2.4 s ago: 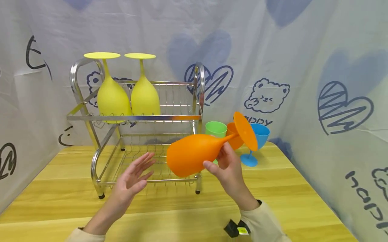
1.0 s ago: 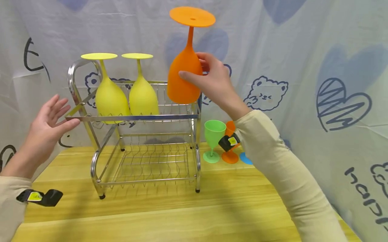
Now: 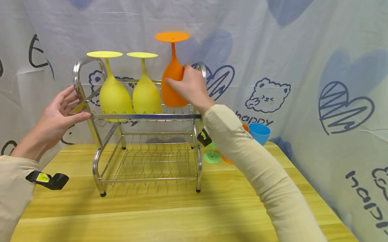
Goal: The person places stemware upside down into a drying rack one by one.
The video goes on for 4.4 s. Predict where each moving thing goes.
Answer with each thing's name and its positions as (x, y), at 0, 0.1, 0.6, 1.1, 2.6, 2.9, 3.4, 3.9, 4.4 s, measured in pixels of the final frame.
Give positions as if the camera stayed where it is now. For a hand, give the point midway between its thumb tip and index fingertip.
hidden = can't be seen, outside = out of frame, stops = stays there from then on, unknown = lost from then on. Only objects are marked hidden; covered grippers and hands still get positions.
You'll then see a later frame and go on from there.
orange plastic goblet: hidden (174, 79) (176, 87) (176, 90) stops

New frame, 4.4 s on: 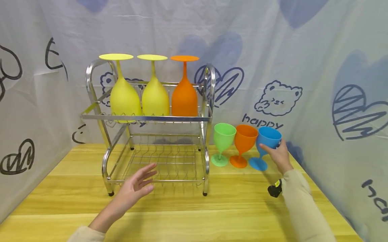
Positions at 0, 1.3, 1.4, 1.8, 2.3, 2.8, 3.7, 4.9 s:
blue plastic goblet: (266, 144) (241, 155) (236, 158) (217, 172) (201, 182) (193, 186) (184, 163) (185, 157)
left hand: (155, 171) (159, 170) (160, 170) (171, 170) (181, 175) (185, 177) (164, 162) (162, 157)
right hand: (265, 138) (241, 149) (236, 151) (215, 164) (196, 176) (189, 181) (202, 165) (189, 152)

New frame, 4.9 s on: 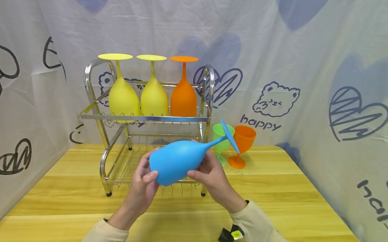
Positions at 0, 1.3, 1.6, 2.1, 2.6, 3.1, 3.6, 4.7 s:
blue plastic goblet: (184, 157) (175, 157) (166, 157) (151, 160) (141, 156) (132, 159) stops
left hand: (161, 157) (108, 153) stops
right hand: (188, 153) (177, 154) (169, 153) (152, 157) (142, 153) (135, 156) (135, 156) (155, 149)

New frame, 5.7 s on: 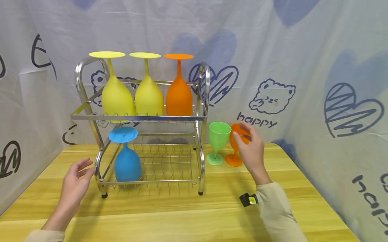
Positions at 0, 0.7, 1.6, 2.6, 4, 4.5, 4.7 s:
orange plastic goblet: (237, 141) (239, 140) (246, 138) (220, 149) (190, 182) (186, 169) (185, 166)
left hand: (96, 161) (108, 161) (130, 172) (146, 170) (181, 174) (168, 165) (164, 163)
right hand: (233, 128) (241, 132) (244, 130) (214, 145) (182, 179) (193, 174) (196, 178)

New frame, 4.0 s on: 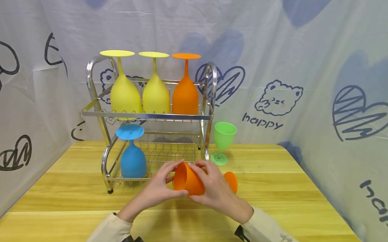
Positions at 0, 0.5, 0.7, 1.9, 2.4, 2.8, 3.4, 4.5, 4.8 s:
orange plastic goblet: (194, 180) (190, 168) (190, 164) (197, 164) (187, 161) (176, 158) (167, 155) (160, 154) (161, 154)
left hand: (186, 172) (173, 163) (169, 161) (144, 160) (106, 151) (110, 154) stops
right hand: (187, 177) (198, 172) (200, 176) (196, 162) (186, 158) (176, 156) (167, 151) (163, 148) (168, 149)

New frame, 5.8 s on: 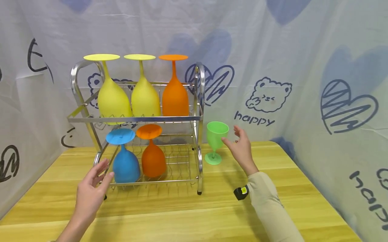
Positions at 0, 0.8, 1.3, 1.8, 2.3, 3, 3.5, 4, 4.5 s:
green plastic goblet: (216, 138) (214, 139) (217, 141) (218, 144) (199, 160) (184, 182) (179, 188) (173, 168) (174, 165)
left hand: (114, 162) (145, 177) (145, 178) (146, 177) (150, 174) (173, 174) (175, 180) (161, 168) (155, 165)
right hand: (225, 131) (217, 137) (221, 136) (223, 139) (206, 156) (187, 178) (182, 183) (192, 169) (191, 168)

